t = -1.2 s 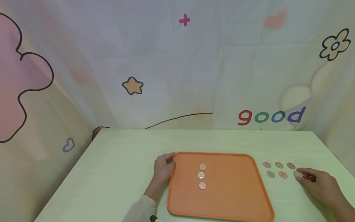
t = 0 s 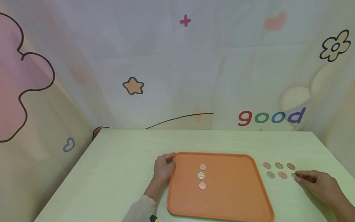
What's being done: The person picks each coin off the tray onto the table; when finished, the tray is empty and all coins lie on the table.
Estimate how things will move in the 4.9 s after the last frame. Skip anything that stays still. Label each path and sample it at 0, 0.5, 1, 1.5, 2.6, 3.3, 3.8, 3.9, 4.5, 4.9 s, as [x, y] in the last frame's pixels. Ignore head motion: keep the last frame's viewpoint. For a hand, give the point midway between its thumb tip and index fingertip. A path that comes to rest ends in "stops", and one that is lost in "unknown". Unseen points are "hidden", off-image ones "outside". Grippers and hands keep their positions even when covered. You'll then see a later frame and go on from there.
right hand: [289, 170] [287, 169] [271, 164] [248, 164] [202, 179] [201, 181] stops

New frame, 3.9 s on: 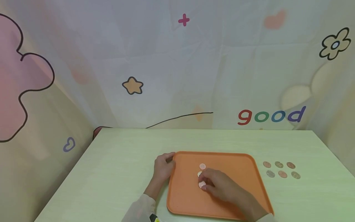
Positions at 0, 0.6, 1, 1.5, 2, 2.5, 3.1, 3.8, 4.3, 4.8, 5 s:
copper coin: [202, 184] [203, 187] [203, 186] [203, 186] [203, 187] [204, 182] [225, 175] [278, 184] [275, 184] stops
right hand: [201, 181] [200, 182] [202, 183] [202, 184] [203, 184] [201, 179] [222, 170] [271, 178] [269, 179] [266, 176] [251, 174]

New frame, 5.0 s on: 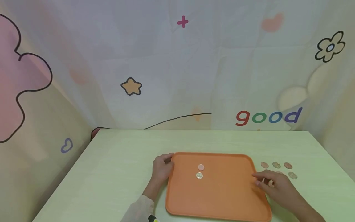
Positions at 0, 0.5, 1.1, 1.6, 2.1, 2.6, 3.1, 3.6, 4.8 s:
pale gold coin: [199, 176] [199, 176] [199, 175] [199, 176] [200, 176] [200, 177] [200, 176] [201, 177] [229, 168]
right hand: [249, 175] [205, 174] [198, 172] [199, 173] [200, 173] [199, 173] [198, 173] [199, 174] [225, 164]

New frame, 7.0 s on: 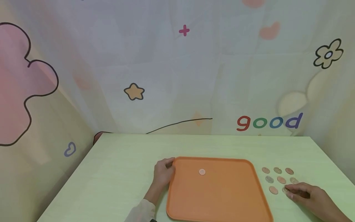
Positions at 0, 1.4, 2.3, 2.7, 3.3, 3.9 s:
copper coin: [202, 172] [202, 171] [202, 173] [204, 176] [236, 174] [301, 191]
right hand: [280, 184] [201, 167] [201, 169] [202, 173] [231, 170] [291, 186]

